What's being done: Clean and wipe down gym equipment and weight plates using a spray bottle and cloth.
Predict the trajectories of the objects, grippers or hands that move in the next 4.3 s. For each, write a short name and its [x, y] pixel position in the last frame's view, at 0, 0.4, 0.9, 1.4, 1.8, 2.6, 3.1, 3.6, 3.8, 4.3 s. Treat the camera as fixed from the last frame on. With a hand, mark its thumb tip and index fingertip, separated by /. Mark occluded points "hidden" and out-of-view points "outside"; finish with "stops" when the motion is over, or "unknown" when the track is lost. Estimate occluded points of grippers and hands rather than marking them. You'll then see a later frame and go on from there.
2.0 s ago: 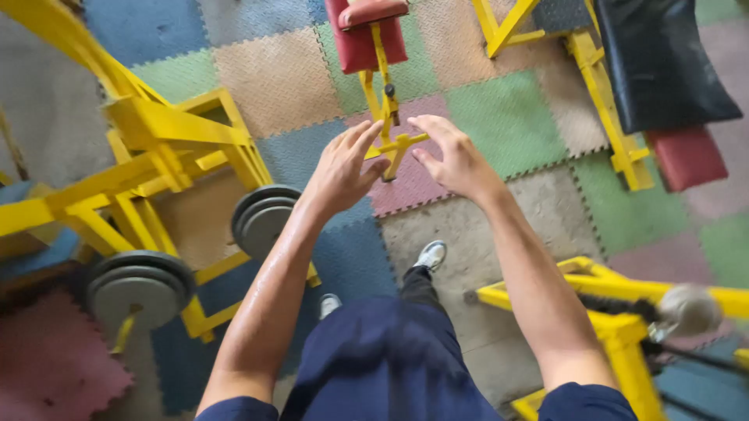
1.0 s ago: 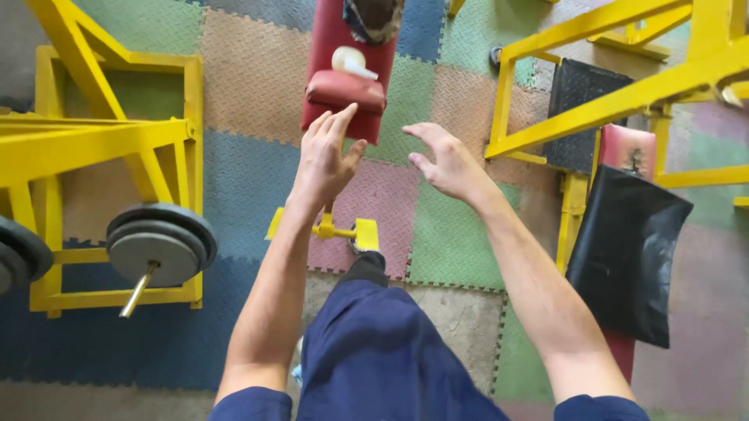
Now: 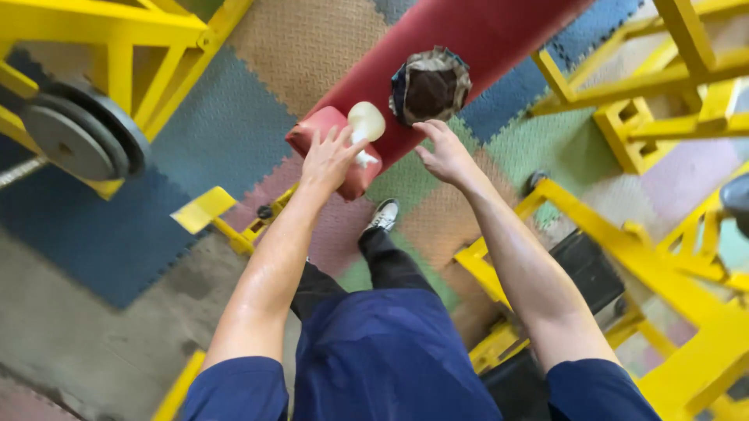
spray bottle with white trigger: [366, 129] [373, 122] [369, 111] [340, 158] [307, 237] [296, 274] [296, 260] [397, 167] [469, 105] [552, 29]
round brown cleaning cloth: [429, 91] [424, 94] [422, 97] [370, 105] [284, 184] [301, 182] [297, 170] [459, 104] [523, 82] [574, 64]
stack of multicolored patchwork rags: [429, 87] [426, 90] [424, 99] [361, 111] [278, 185] [301, 183] [307, 187] stops
left hand: [346, 159]/[365, 140] [366, 138]/[372, 127] [376, 118]/[368, 109] [327, 159]/[300, 147] [287, 242]/[287, 238] [269, 260]/[273, 256] [285, 245]/[270, 226] [422, 140]/[411, 125] [502, 79]/[494, 64] outside
right hand: [417, 149]/[416, 125] [433, 122]/[419, 86] [434, 116]/[413, 85] [373, 121]/[364, 92] [296, 196]/[266, 184] [305, 189]/[294, 181] [301, 184]/[291, 172] [475, 114]/[478, 102] [547, 81]/[551, 69] [602, 60]/[608, 48]

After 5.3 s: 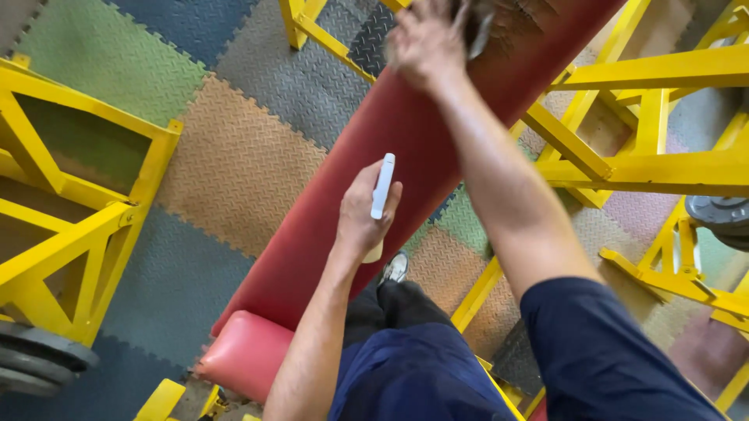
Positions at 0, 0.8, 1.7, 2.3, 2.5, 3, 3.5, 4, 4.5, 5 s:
spray bottle with white trigger: [380, 201] [471, 133] [481, 115] [502, 100] [502, 104] [497, 111] [498, 115] [448, 175] [417, 233] [376, 311]
round brown cleaning cloth: [451, 26] [582, 20] [520, 50] [514, 18] [552, 43] [569, 24] outside [447, 131] [455, 13] [439, 151]
left hand: [398, 184]/[385, 161] [483, 113]/[481, 87] [485, 97]/[480, 69] [508, 80]/[500, 54] [509, 82]/[502, 59] [505, 94]/[500, 71] [516, 89]/[496, 75] [450, 155]/[434, 141] [418, 218]/[409, 209] [373, 296]/[357, 276]
right hand: [399, 36]/[401, 13] [592, 24]/outside [496, 77]/[484, 48] [479, 59]/[470, 20] [519, 74]/[517, 40] [535, 30]/outside outside [441, 176]/[418, 146] [432, 14]/[420, 15] [415, 172]/[403, 150]

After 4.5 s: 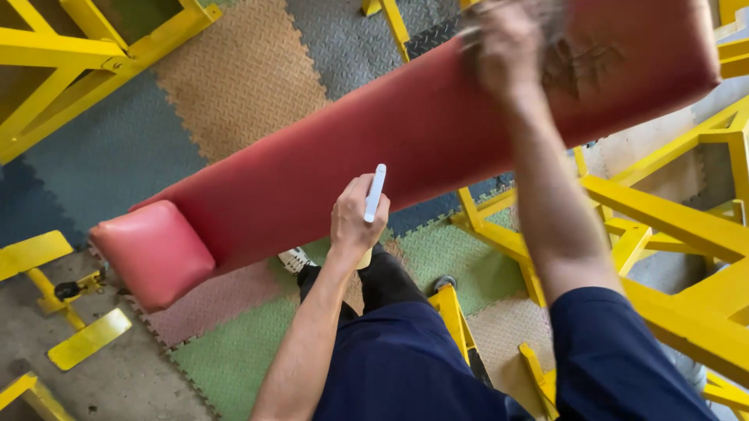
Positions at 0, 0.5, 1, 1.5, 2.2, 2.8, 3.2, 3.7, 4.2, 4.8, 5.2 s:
spray bottle with white trigger: [371, 208] [292, 255] [271, 262] [281, 251] [289, 253] [303, 256] [251, 282] [184, 302] [169, 302] [144, 313] [135, 327]
round brown cleaning cloth: [513, 33] [432, 147] [311, 179] [408, 83] [416, 99] [404, 187] [306, 211] [228, 187] [232, 163] [225, 249] [166, 257]
left hand: [379, 194]/[376, 183] [297, 239]/[293, 213] [277, 247]/[272, 223] [282, 237]/[284, 223] [284, 236]/[277, 221] [304, 241]/[296, 222] [252, 270]/[248, 251] [184, 289]/[182, 271] [167, 289]/[165, 273] [140, 295]/[141, 285] [130, 311]/[121, 293]
right hand: [493, 20]/[482, 17] [401, 155]/[401, 129] [296, 197]/[284, 170] [373, 74]/[384, 78] [385, 104]/[388, 73] [401, 200]/[392, 180] [301, 237]/[278, 215] [215, 207]/[202, 185] [206, 171]/[204, 153] [224, 265]/[210, 258] [169, 266]/[166, 240]

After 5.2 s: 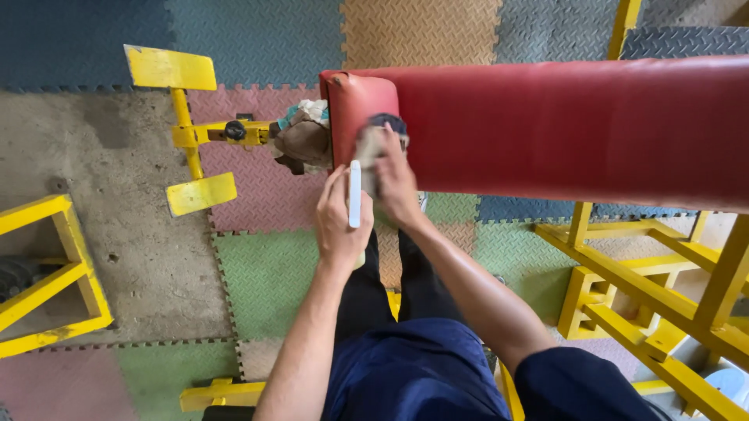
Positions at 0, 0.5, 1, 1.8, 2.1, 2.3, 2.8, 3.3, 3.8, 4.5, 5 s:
spray bottle with white trigger: [355, 210] [334, 216] [327, 213] [369, 198] [370, 204] [375, 206] [377, 221] [282, 261] [207, 256] [163, 259] [150, 245]
round brown cleaning cloth: [380, 146] [350, 86] [367, 85] [442, 135] [429, 74] [426, 76] [427, 172] [328, 229] [267, 216] [210, 190] [227, 187]
left hand: [358, 191]/[352, 167] [345, 190]/[335, 169] [338, 189]/[329, 171] [379, 181]/[372, 169] [377, 183]/[371, 178] [378, 190]/[374, 180] [377, 208]/[367, 187] [283, 242]/[281, 232] [204, 241]/[203, 240] [159, 246]/[143, 229] [146, 232]/[132, 217]
right hand: [381, 158]/[387, 128] [359, 80]/[357, 75] [374, 80]/[371, 60] [416, 159]/[409, 132] [399, 85]/[401, 58] [399, 98]/[398, 67] [422, 198]/[395, 193] [336, 228]/[323, 215] [266, 217]/[265, 206] [197, 192]/[212, 179] [216, 177]/[220, 183]

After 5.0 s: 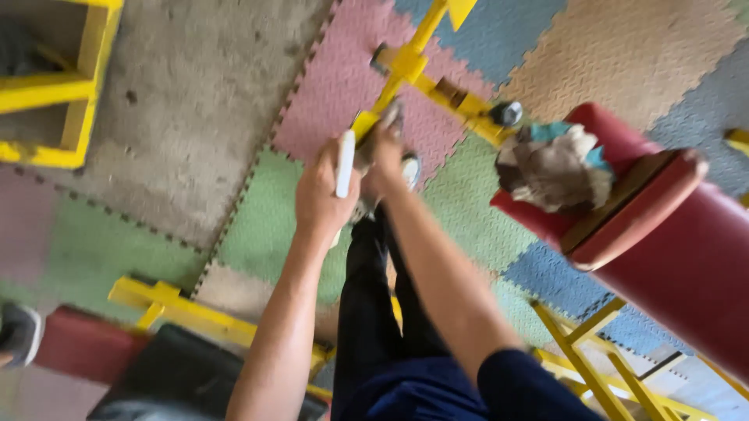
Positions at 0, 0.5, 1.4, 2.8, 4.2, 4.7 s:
spray bottle with white trigger: [343, 181] [381, 111] outside [387, 5] outside hidden
round brown cleaning cloth: [382, 134] [387, 165] [466, 9] outside outside outside
left hand: [348, 164]/[343, 136] [399, 91]/[386, 74] outside outside outside unknown
right hand: [382, 119]/[371, 123] [387, 160]/[381, 156] [462, 11]/[471, 16] outside outside outside

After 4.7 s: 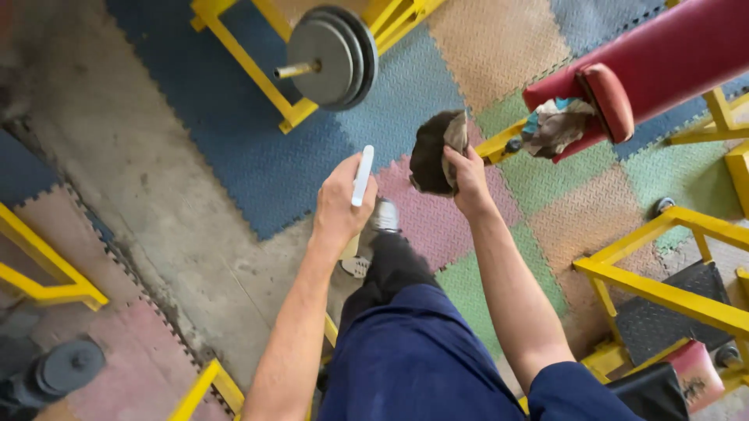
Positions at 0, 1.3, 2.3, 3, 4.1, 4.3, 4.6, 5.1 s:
spray bottle with white trigger: [358, 196] outside outside outside outside outside outside outside
round brown cleaning cloth: [438, 153] outside outside outside outside outside outside outside
left hand: [368, 174]/[363, 158] outside outside outside outside outside outside outside
right hand: [445, 147]/[443, 135] outside outside outside outside outside outside outside

